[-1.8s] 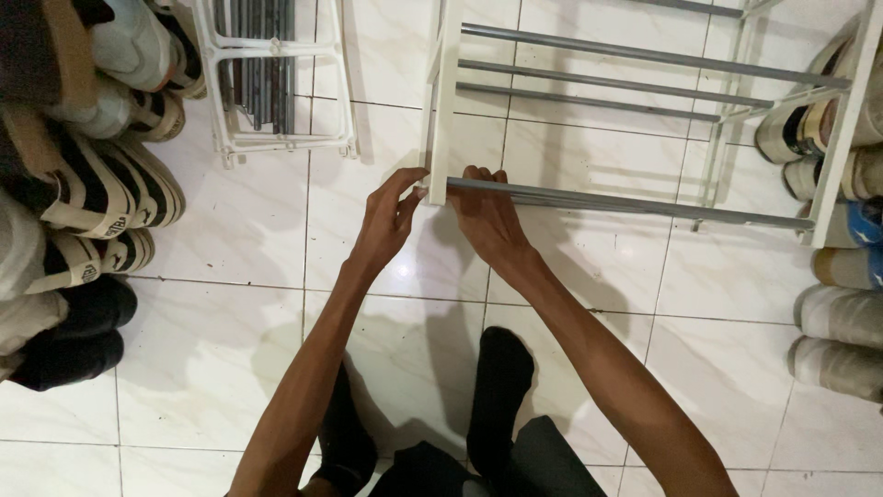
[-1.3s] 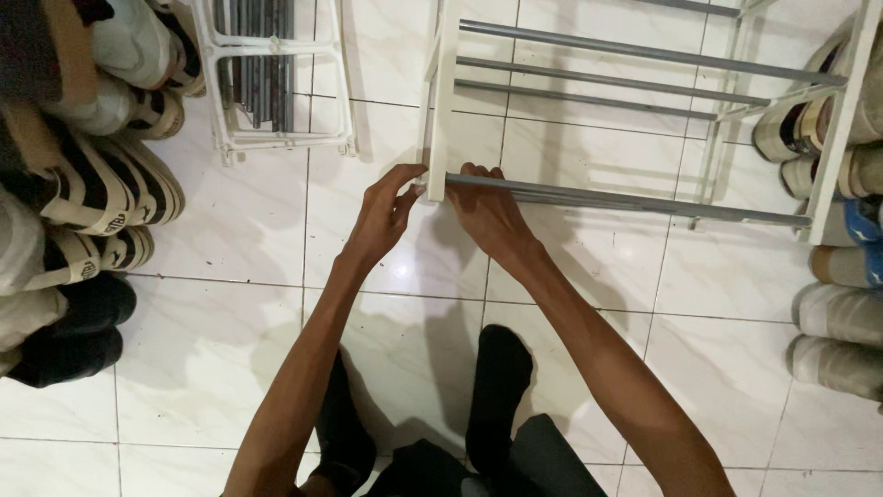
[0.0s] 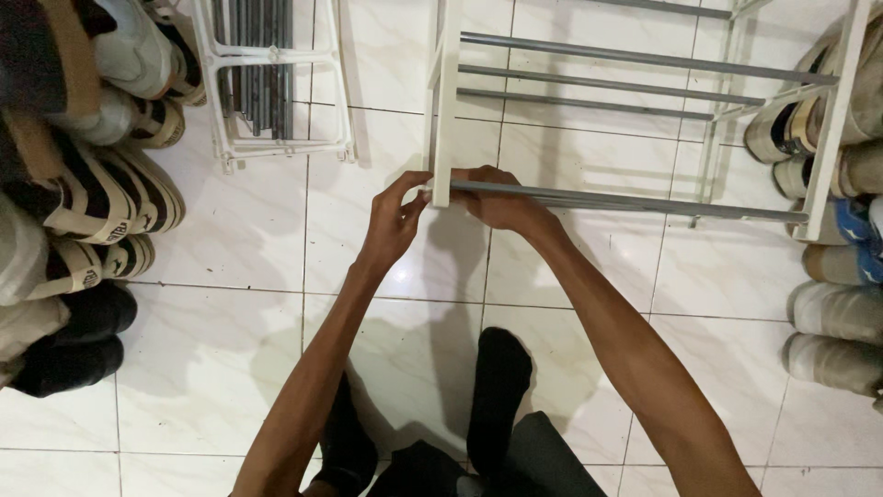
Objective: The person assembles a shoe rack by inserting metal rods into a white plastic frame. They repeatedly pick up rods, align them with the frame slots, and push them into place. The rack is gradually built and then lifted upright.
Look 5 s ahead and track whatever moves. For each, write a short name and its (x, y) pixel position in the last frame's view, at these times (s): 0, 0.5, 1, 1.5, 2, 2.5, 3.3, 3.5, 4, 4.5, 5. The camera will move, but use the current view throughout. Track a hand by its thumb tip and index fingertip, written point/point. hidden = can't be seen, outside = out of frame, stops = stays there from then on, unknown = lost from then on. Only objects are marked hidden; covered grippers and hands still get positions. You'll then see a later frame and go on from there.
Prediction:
white shoe rack with gray metal rods: (629, 108) (638, 108) (638, 112) (645, 112) (642, 112) (640, 110) (644, 118) stops
left hand: (427, 192)/(432, 174) (429, 195)/(432, 169) (428, 201)/(427, 177) (436, 197)/(435, 172) (435, 194)/(433, 171) (430, 198)/(432, 176) (434, 211)/(433, 177) (432, 213)/(431, 179) (443, 214)/(435, 185) (443, 217)/(435, 187) (440, 221)/(435, 190)
right hand: (451, 197)/(436, 181) (438, 221)/(452, 219) (464, 202)/(465, 202) (450, 217)/(455, 209) (458, 192)/(464, 192) (458, 196)/(461, 195) (450, 227)/(452, 216) (464, 220)/(466, 201) (470, 207)/(465, 201) stops

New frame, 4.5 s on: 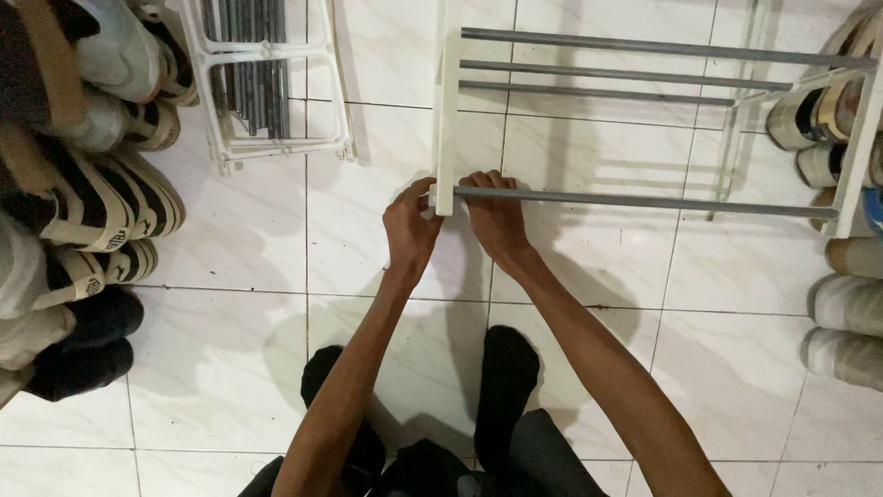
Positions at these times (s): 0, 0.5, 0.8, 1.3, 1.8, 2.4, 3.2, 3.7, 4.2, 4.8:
left hand: (444, 210)/(434, 179) (441, 214)/(435, 181) (445, 214)/(438, 182) (441, 202)/(440, 178) (440, 212)/(440, 176) (428, 167)/(434, 155) (439, 173)/(434, 168) (439, 174)/(434, 174) (417, 132)/(426, 178) (428, 124)/(425, 181)
right hand: (469, 198)/(464, 194) (469, 198)/(463, 191) (467, 198)/(463, 192) (471, 199)/(465, 194) (463, 198)/(463, 195) (468, 200)/(476, 183) (461, 186)/(463, 180) (458, 188)/(465, 180) (453, 189)/(461, 181) (454, 195)/(462, 183)

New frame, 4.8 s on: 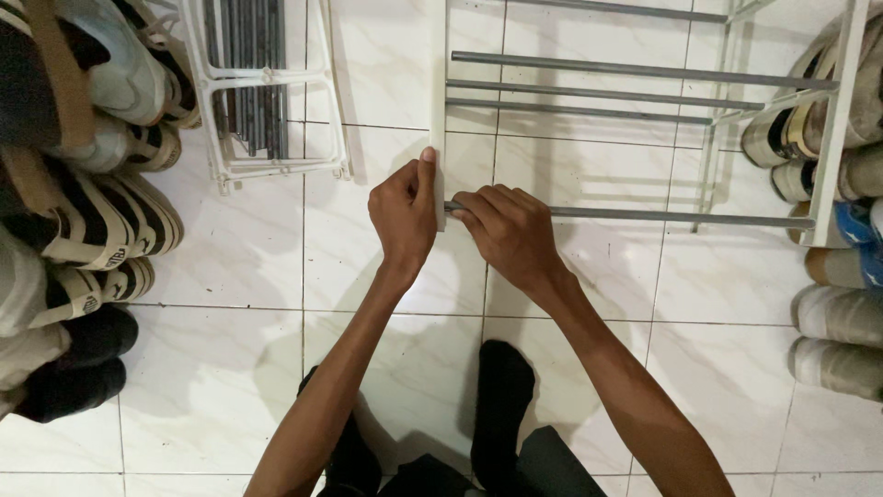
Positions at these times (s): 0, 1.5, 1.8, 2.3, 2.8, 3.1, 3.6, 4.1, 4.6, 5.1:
white shoe rack with gray metal rods: (629, 116) (639, 112) (636, 113) (630, 115) (637, 103) (640, 83) (638, 65) (666, 55) (693, 45) (752, 46)
left hand: (427, 149)/(425, 202) (430, 149)/(427, 200) (431, 151)/(427, 198) (433, 148)/(429, 197) (456, 161)/(429, 122) (456, 161)/(435, 118) (460, 151)/(437, 110) (459, 149)/(432, 113) (453, 158)/(426, 122) (454, 175)/(436, 137)
right hand: (453, 214)/(461, 203) (452, 216)/(460, 208) (453, 218)/(459, 209) (466, 210)/(469, 194) (633, 184)/(635, 179) (806, 211)/(871, 207) (849, 209)/(837, 214) outside outside outside

